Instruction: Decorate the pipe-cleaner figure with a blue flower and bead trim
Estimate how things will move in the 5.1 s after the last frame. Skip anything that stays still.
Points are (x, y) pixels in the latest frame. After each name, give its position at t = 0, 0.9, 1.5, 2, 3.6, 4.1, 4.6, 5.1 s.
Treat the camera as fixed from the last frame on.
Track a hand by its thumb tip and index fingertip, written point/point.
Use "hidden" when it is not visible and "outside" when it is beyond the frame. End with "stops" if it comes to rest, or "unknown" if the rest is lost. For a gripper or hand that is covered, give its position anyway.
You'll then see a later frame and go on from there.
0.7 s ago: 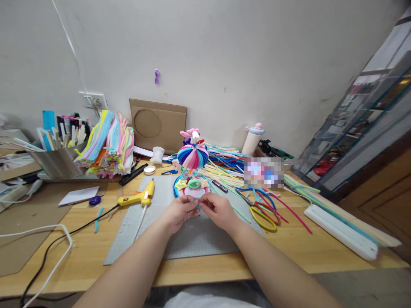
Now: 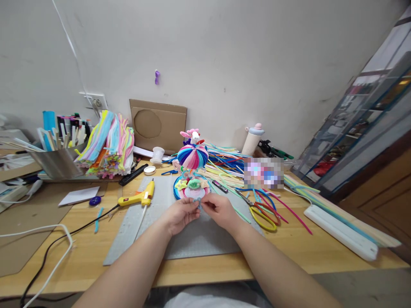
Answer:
left hand: (201, 203)/(200, 203) (205, 204)/(199, 203) (201, 200)/(196, 201) (202, 200)/(196, 199) (199, 198)/(194, 197) (199, 198)/(195, 198) (198, 198)/(196, 196) (199, 201)/(197, 198)

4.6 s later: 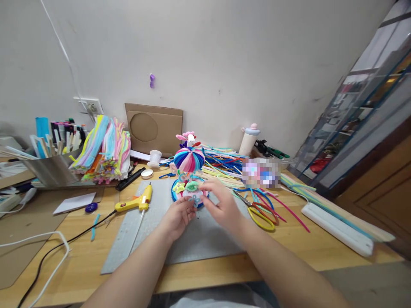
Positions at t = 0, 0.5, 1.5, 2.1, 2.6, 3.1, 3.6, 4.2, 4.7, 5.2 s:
left hand: (196, 201)/(194, 199) (197, 204)/(195, 201) (198, 204)/(194, 202) (199, 205)/(195, 203) (199, 204)/(196, 204) (200, 204)/(196, 205) (200, 204)/(196, 204) (200, 205)/(198, 202) (200, 206)/(195, 207) (200, 206)/(196, 207)
right hand: (203, 197)/(198, 190) (201, 206)/(197, 204) (201, 206)/(199, 205) (204, 203)/(200, 198) (203, 207)/(196, 204) (202, 208)/(198, 206) (202, 208)/(198, 206) (203, 203)/(196, 197) (200, 205)/(197, 204) (202, 207)/(197, 206)

